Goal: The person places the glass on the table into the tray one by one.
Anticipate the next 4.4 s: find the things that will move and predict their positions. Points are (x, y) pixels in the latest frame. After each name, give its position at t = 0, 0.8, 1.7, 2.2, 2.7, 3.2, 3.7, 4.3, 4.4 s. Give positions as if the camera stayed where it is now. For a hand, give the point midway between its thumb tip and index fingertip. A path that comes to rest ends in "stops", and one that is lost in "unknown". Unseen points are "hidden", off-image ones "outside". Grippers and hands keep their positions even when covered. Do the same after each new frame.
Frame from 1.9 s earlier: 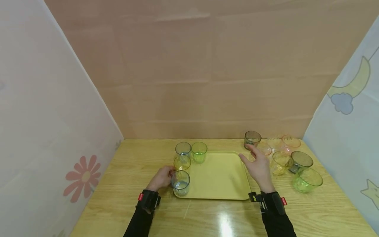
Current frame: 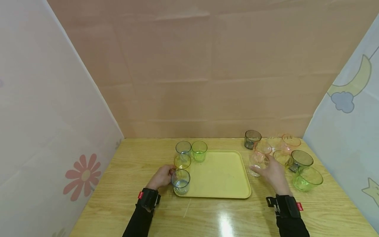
clear glass: (258, 165) (257, 163) (229, 159) (216, 159) (207, 164) (202, 167) stops
right hand: (262, 162) (262, 159) (229, 156) (216, 156) (206, 161) (203, 165) (203, 165) (207, 166) (209, 166)

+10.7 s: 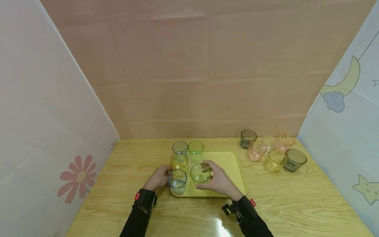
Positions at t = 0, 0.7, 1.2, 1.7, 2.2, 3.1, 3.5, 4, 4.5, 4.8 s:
green glass: (201, 175) (198, 181) stops
right hand: (201, 176) (200, 183) (199, 183) (207, 181) (226, 165) (292, 156) (307, 162) (305, 159) (303, 157) (306, 154)

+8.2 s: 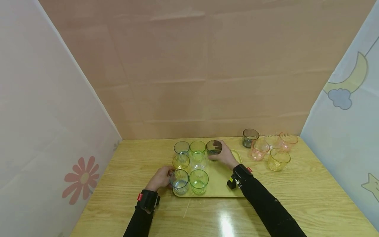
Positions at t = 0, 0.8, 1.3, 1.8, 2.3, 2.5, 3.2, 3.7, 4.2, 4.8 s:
right hand: (214, 149) (217, 149) (225, 149) (241, 147) (255, 146) (261, 145) (284, 149) (286, 155) (285, 158) (286, 153)

